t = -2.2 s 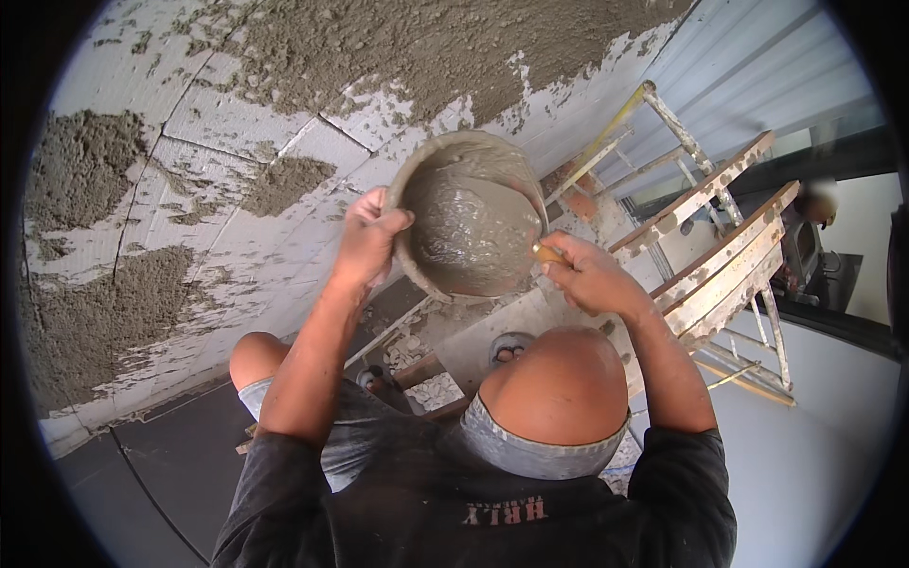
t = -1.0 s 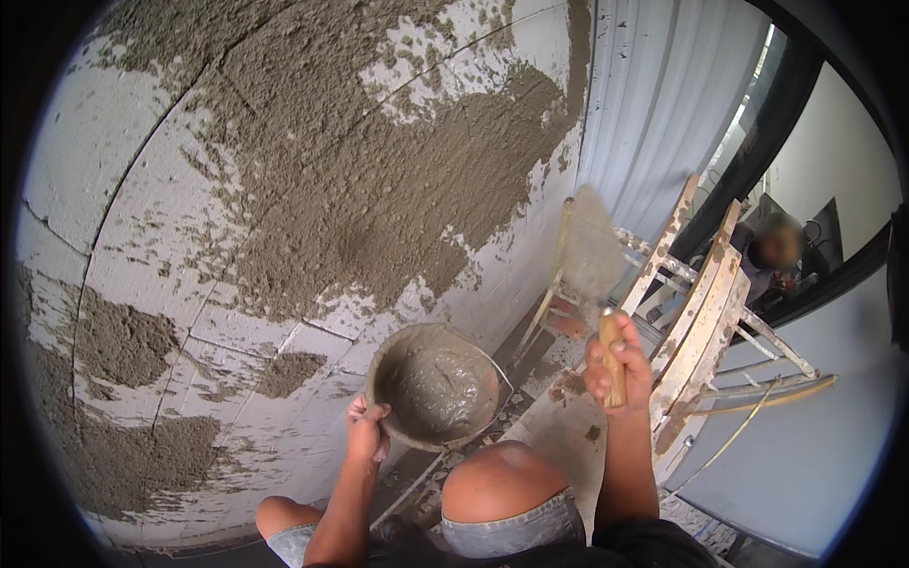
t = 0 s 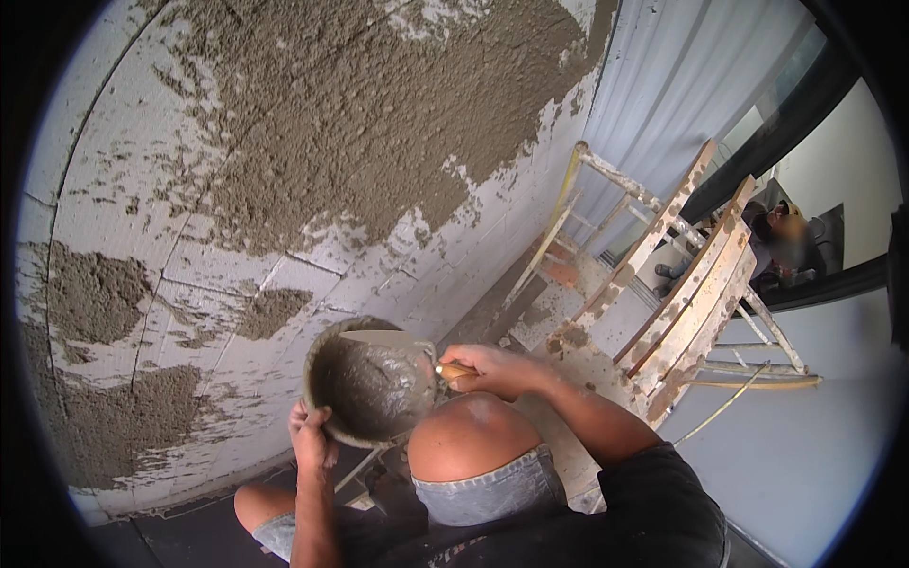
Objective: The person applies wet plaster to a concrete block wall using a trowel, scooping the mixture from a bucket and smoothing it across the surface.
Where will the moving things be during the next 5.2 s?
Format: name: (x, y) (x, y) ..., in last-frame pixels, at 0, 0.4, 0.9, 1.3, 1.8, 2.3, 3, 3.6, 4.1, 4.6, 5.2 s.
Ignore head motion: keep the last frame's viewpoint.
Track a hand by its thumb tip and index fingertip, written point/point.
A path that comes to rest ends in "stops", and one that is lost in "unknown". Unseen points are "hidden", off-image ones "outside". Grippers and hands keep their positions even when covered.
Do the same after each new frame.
plaster-coated round bucket: (371, 382) (411, 341) (433, 328) (446, 326) (363, 367) (332, 412) (397, 357) (414, 344) (345, 383) (325, 421) (344, 438)
pointed trowel with wooden handle: (418, 348) (450, 361) (485, 351) (495, 342) (777, 182) (318, 134) (439, 369) (468, 364) (788, 140) outside outside
left hand: (326, 411)/(321, 407) (359, 350)/(348, 351) (388, 342)/(377, 343) (399, 341)/(393, 341) (321, 404)/(314, 388) (298, 449)/(291, 435) (348, 368)/(334, 371) (361, 363)/(355, 358) (307, 412)/(299, 401) (291, 453)/(283, 433) (311, 473)/(299, 450)
right hand: (453, 383)/(441, 364) (477, 375)/(474, 374) (519, 365)/(514, 360) (532, 364)/(519, 358) (730, 207)/(740, 192) (310, 239)/(317, 190) (463, 381)/(460, 383) (497, 377)/(491, 374) (732, 170)/(743, 148) (235, 117)/(244, 81) outside

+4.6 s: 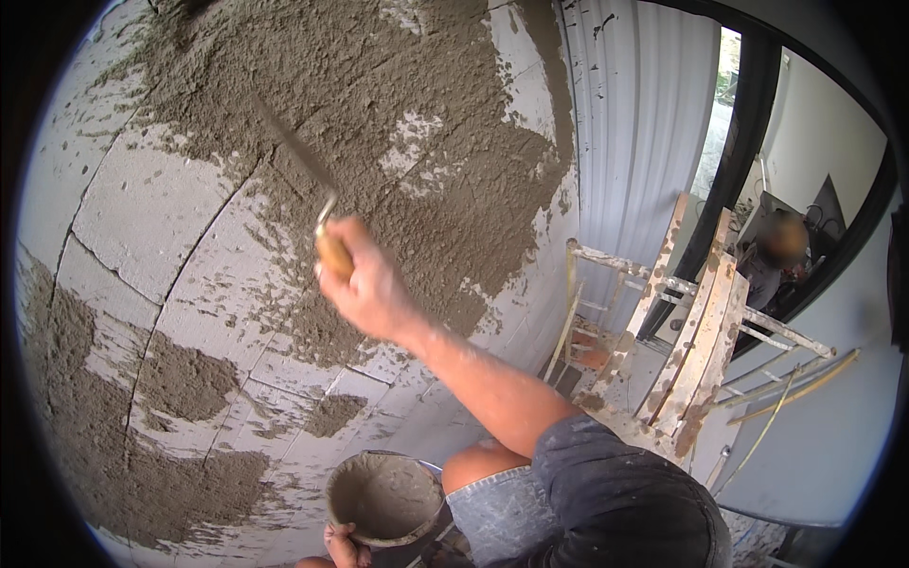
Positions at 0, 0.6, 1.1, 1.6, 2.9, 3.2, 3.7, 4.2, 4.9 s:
plaster-coated round bucket: (385, 498) (403, 511) (401, 517) (396, 531) (390, 501) (387, 455) (368, 429) (308, 402) (187, 502)
pointed trowel with wooden handle: (325, 186) (516, 129) (484, 167) (425, 153) (491, 399) (421, 410) (411, 463) (356, 443) (585, 299)
left hand: (354, 525)/(346, 510) (372, 540)/(361, 523) (374, 551)/(368, 536) (372, 564)/(367, 551) (356, 528)/(348, 518) (347, 471)/(338, 470) (339, 438)/(326, 438) (255, 429)/(242, 422) (131, 502)/(136, 481)
right hand: (322, 268)/(325, 244) (487, 128)/(503, 129) (446, 173)/(463, 172) (378, 193)/(395, 181) (511, 436)/(505, 417) (463, 430)/(455, 422) (446, 462)/(436, 457) (415, 498)/(394, 465) (498, 297)/(544, 295)

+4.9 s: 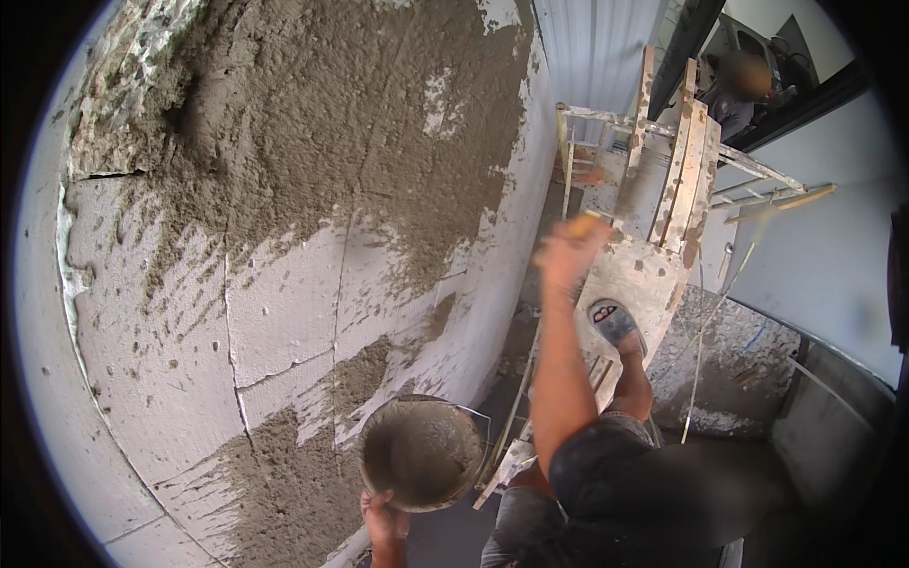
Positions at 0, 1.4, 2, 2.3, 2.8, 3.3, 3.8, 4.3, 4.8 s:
plaster-coated round bucket: (420, 453) (489, 294) (442, 419) (442, 461) (468, 362) (485, 321) (440, 420) (445, 456) (469, 413)
pointed trowel with wooden handle: (614, 216) (548, 315) (646, 150) (347, 207) (518, 377) (545, 337) (713, 106) (455, 363) (519, 422)
left hand: (391, 494)/(382, 477) (442, 329)/(434, 325) (406, 465)/(397, 452) (415, 487)/(404, 463) (421, 395)/(410, 398) (435, 367)/(424, 365) (403, 473)/(393, 461) (418, 500)/(408, 480) (418, 434)/(402, 442)
right hand: (565, 226)/(589, 215) (600, 343)/(582, 326) (584, 167)/(609, 161) (340, 329)/(346, 289) (541, 388)/(536, 378) (599, 369)/(583, 350) (631, 133)/(662, 125) (481, 444)/(480, 407) (547, 432)/(544, 420)

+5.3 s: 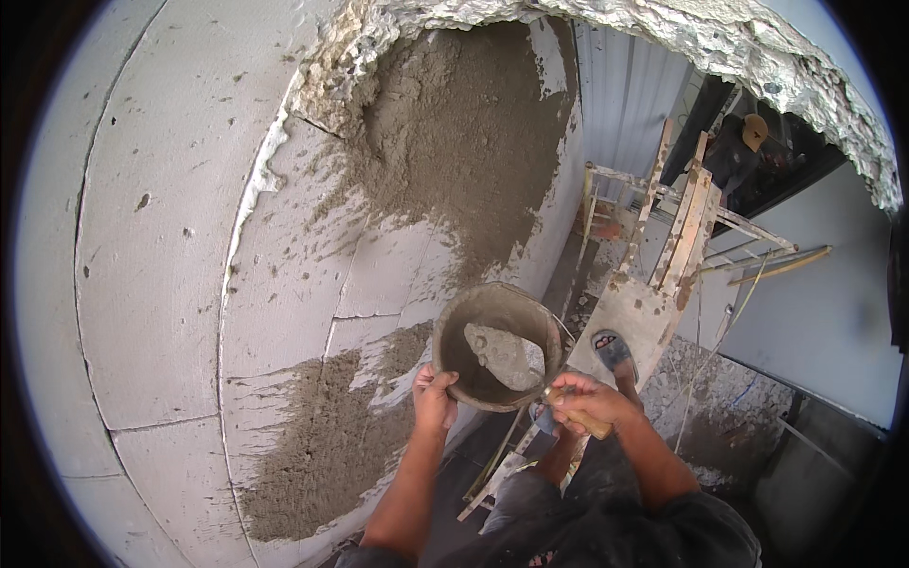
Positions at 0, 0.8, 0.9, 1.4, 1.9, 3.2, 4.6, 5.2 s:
plaster-coated round bucket: (496, 346) (442, 443) (444, 453) (479, 404) (465, 417) (491, 383) (518, 307) (513, 335)
pointed trowel with wooden handle: (531, 378) (561, 98) (461, 160) (525, 389) (508, 434) (645, 263) (545, 342) (588, 301)
left hand: (452, 377)/(447, 371) (411, 483)/(402, 465) (416, 487)/(408, 465) (442, 434)/(439, 430) (424, 412)/(407, 424) (473, 405)/(467, 394) (484, 319)/(476, 325) (484, 358)/(479, 358)
right hand: (557, 405)/(551, 394) (518, 127)/(535, 122) (441, 216)/(455, 199) (554, 410)/(551, 394) (538, 432)/(543, 431) (622, 273)/(630, 271) (564, 355)/(560, 349) (596, 326)/(598, 314)

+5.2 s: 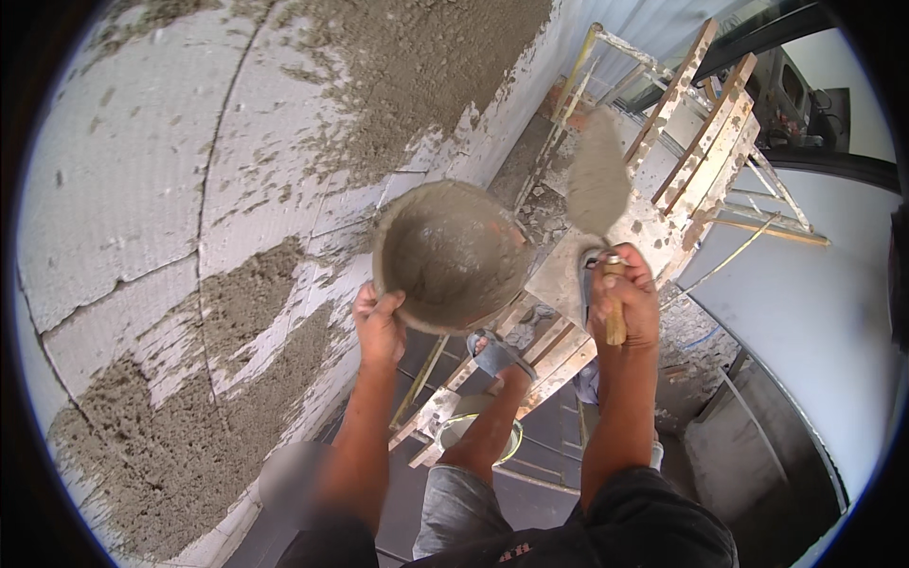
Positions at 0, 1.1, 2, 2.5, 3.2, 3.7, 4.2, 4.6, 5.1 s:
plaster-coated round bucket: (452, 257) (441, 284) (446, 218) (436, 254) (503, 172) (501, 168) (509, 168) (487, 163) (490, 216)
pointed trowel with wooden handle: (601, 224) (489, 257) (490, 278) (493, 299) (575, 158) (561, 175) (641, 51) (757, 43) outside
left hand: (399, 296)/(390, 295) (398, 323)/(390, 329) (370, 259)/(357, 266) (369, 294)/(358, 292) (464, 229)/(455, 232) (478, 222)/(467, 216) (481, 202)/(473, 203) (466, 200)/(454, 192) (487, 252)/(466, 241)
right hand: (608, 274)/(615, 254) (515, 306)/(507, 284) (515, 323)/(519, 310) (520, 347)/(524, 339) (616, 189)/(609, 180) (610, 192)/(601, 186) (664, 82)/(658, 74) (742, 48)/(747, 50) outside

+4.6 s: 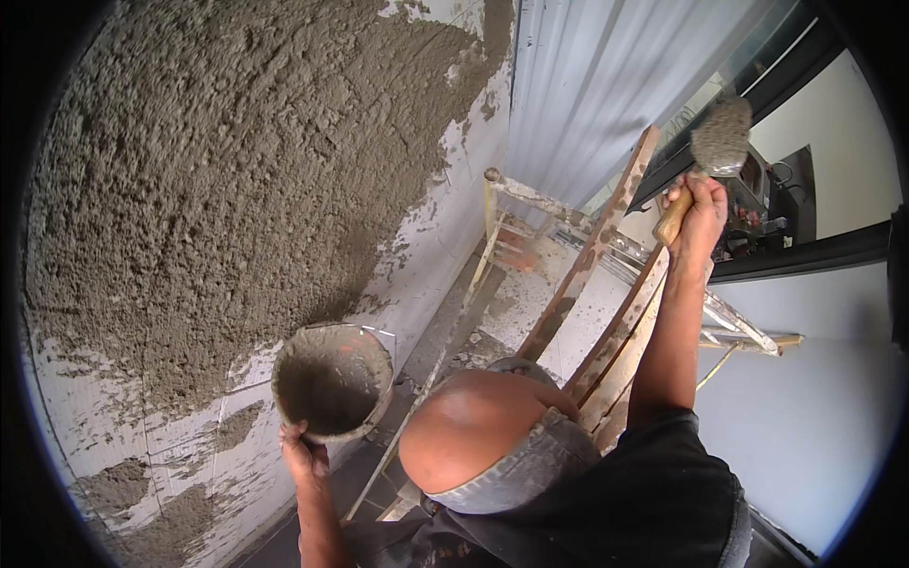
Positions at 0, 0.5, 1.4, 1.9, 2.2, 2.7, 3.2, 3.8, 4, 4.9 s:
plaster-coated round bucket: (332, 381) (334, 440) (383, 330) (396, 299) (366, 342) (329, 425) (382, 355) (381, 305) (375, 301) (344, 361)
pointed trowel with wooden handle: (712, 162) (451, 57) (414, 364) (451, 296) (611, 190) (429, 101) (415, 317) (417, 345) (433, 326) (641, 154)
left hand: (304, 426)/(294, 414) (319, 486)/(307, 465) (333, 342)/(326, 360) (357, 340)/(346, 340) (329, 384)/(319, 383) (312, 466)/(303, 456) (344, 384)/(335, 397) (331, 301)/(328, 313) (329, 319)/(322, 337) (310, 405)/(298, 406)
right hand: (688, 176)/(695, 178) (424, 92)/(440, 85) (451, 365)/(459, 360) (489, 315)/(488, 315) (605, 232)/(609, 221) (391, 123)/(403, 122) (456, 331)/(450, 325) (443, 341)/(450, 343) (461, 329)/(464, 333) (623, 179)/(628, 173)

